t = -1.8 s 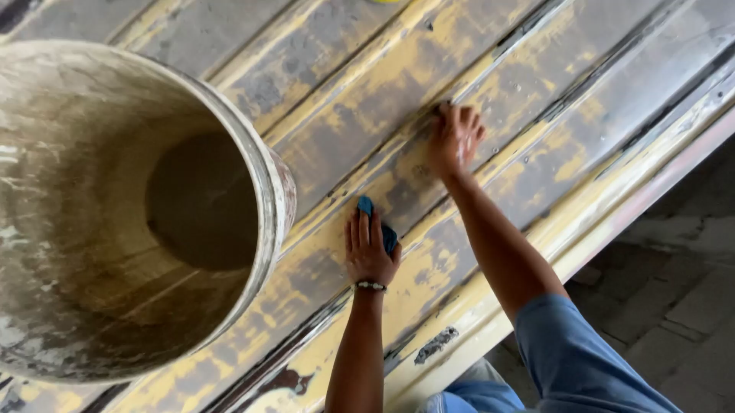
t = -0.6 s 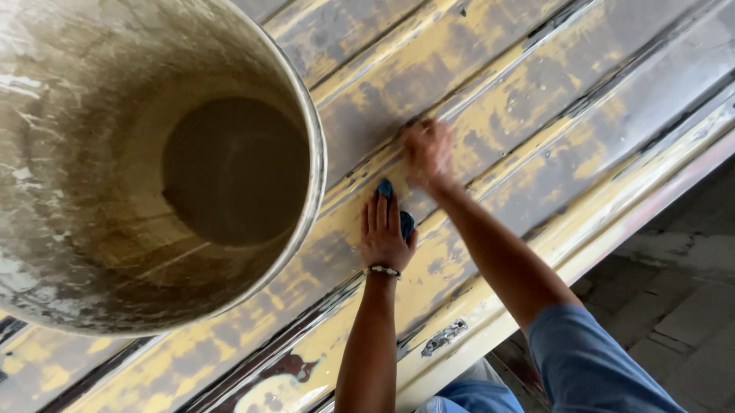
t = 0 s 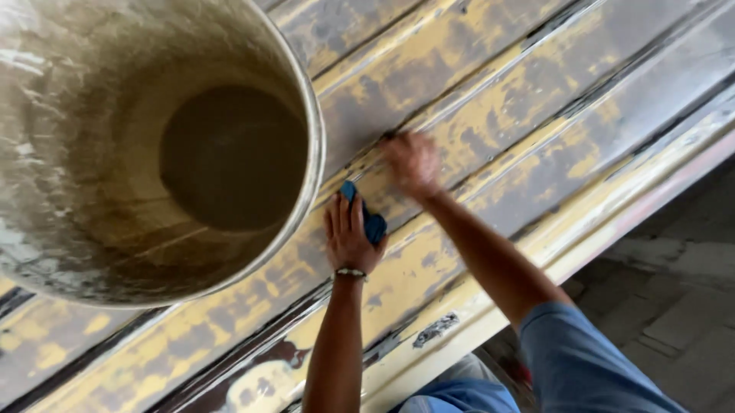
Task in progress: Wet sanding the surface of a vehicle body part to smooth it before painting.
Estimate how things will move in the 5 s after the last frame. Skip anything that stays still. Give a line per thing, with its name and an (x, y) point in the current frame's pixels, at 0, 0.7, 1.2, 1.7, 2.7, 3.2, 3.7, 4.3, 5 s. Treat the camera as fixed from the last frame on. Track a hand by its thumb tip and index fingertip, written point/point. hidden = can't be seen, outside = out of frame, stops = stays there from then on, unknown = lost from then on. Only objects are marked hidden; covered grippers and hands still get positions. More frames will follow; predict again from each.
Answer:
black sandpaper pad: (389, 139) (405, 113) (380, 145) (427, 110) (487, 64) (435, 103) (486, 68) (484, 67) (502, 57)
blue cloth: (364, 216) (364, 215) (364, 215) (366, 218) (401, 186) stops
left hand: (386, 238)/(357, 198) (383, 229)/(354, 192) (384, 229)/(356, 192) (384, 235)/(356, 196) (411, 190)/(386, 150) stops
right hand: (390, 155)/(388, 143) (395, 126)/(390, 130) (386, 140)/(379, 141) (415, 131)/(414, 121) (470, 84)/(467, 74) (428, 118)/(424, 105) (485, 82)/(481, 66) (472, 84)/(468, 75) (483, 64)/(477, 62)

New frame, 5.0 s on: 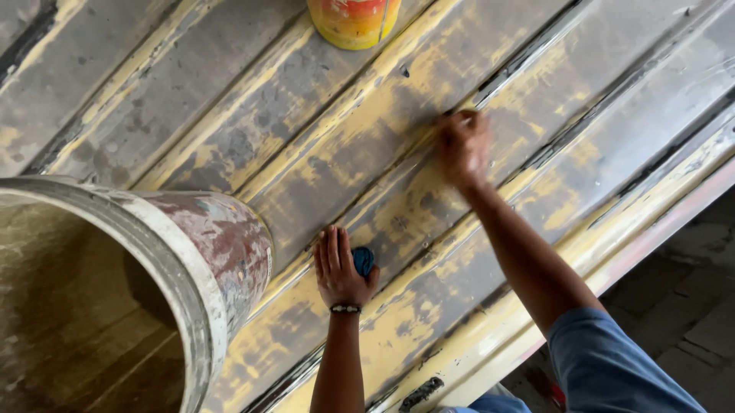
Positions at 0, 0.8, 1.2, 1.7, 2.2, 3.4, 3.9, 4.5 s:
black sandpaper pad: (451, 117) (402, 161) (392, 167) (380, 176) (412, 156) (411, 160) (387, 181) (383, 186)
right hand: (432, 126)/(425, 124) (414, 163)/(409, 153) (383, 184)/(376, 182) (392, 180)/(389, 177) (408, 176)/(403, 160) (406, 173)/(398, 162) (387, 190)/(380, 181) (385, 199)/(376, 180)

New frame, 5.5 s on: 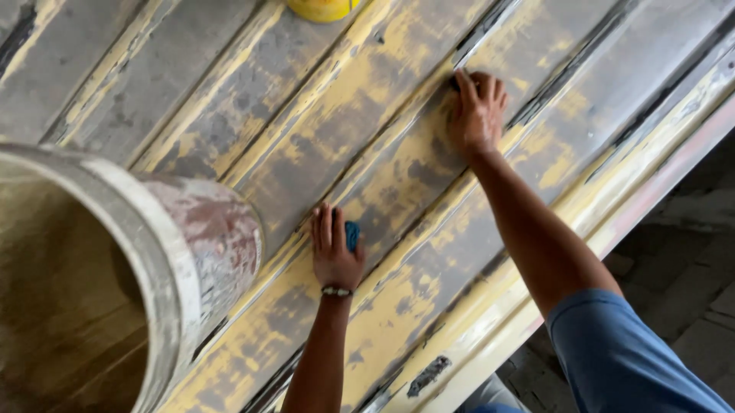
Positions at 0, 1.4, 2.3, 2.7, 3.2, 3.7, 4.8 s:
black sandpaper pad: (458, 81) (452, 79) (455, 81) (341, 172) (339, 168) (330, 198) (331, 197)
blue cloth: (349, 236) (328, 265) (308, 281) stops
left hand: (353, 235)/(334, 208) (345, 263)/(315, 234) (363, 210)/(327, 189) (361, 208)/(326, 184) (361, 208)/(309, 195) stops
right hand: (458, 91)/(461, 71) (452, 90)/(453, 66) (456, 94)/(457, 71) (343, 185)/(337, 172) (336, 181)/(335, 181) (329, 199)/(324, 203) (340, 192)/(320, 196)

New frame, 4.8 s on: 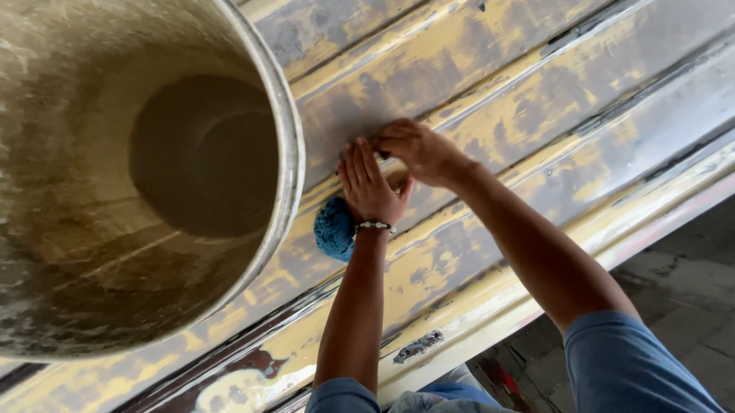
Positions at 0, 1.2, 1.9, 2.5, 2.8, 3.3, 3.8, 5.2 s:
black sandpaper pad: (385, 151) (395, 148) (384, 151) (383, 152) (381, 159) (463, 106) (463, 106) (468, 103)
left hand: (410, 173)/(361, 142) (411, 174)/(360, 143) (411, 175)/(360, 144) (412, 172)/(360, 142) (409, 173)/(363, 139) (425, 158)/(402, 125) (432, 150)/(423, 114) (432, 152)/(417, 112)
right hand: (395, 150)/(374, 148) (411, 140)/(377, 148) (389, 147)/(373, 151) (392, 151)/(375, 146) (384, 162)/(375, 159) (461, 118)/(463, 91) (462, 119)/(464, 90) (465, 118)/(468, 87)

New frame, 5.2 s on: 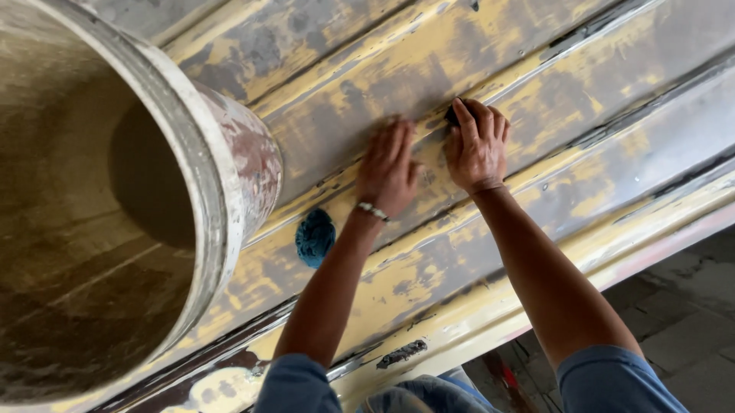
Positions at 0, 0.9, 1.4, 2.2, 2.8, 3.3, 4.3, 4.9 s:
black sandpaper pad: (456, 116) (456, 117) (457, 117) (458, 117) (457, 118) (459, 117) (392, 173) (405, 159)
blue cloth: (315, 237) (328, 248) (493, 123) (379, 117) (362, 191) (433, 160) (343, 219) (345, 220)
left hand: (420, 164)/(404, 122) (342, 263)/(330, 240) (499, 117)/(481, 101) (397, 113)/(367, 75) (361, 198)/(360, 166) (419, 159)/(426, 136) (349, 230)/(344, 202) (349, 232)/(344, 203)
right hand: (453, 131)/(457, 100) (452, 138)/(455, 110) (447, 139)/(455, 111) (454, 135)/(459, 103) (456, 131)/(458, 102) (451, 128)/(460, 102) (388, 178)/(388, 174) (403, 174)/(400, 159)

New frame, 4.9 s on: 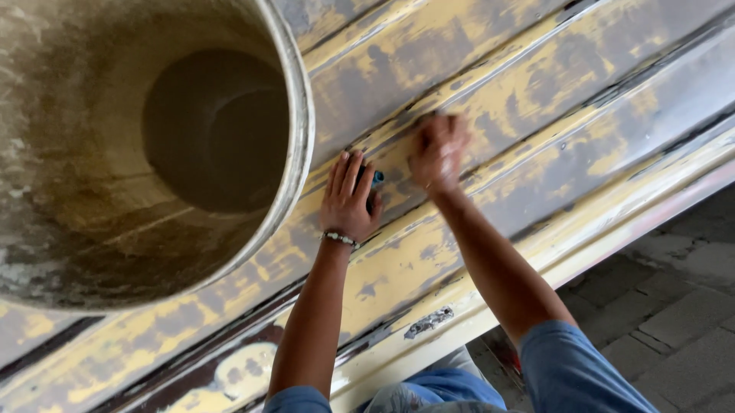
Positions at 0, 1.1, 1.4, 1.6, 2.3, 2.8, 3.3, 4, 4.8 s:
black sandpaper pad: (427, 122) (423, 122) (425, 119) (422, 124) (478, 90) (450, 101) (454, 98) (466, 97) (453, 96)
right hand: (425, 136)/(423, 121) (419, 128)/(422, 117) (424, 130)/(423, 116) (428, 129)/(428, 119) (466, 103)/(467, 91) (448, 115)/(452, 101) (452, 104)/(458, 95) (454, 101)/(453, 93) (443, 109)/(448, 98)

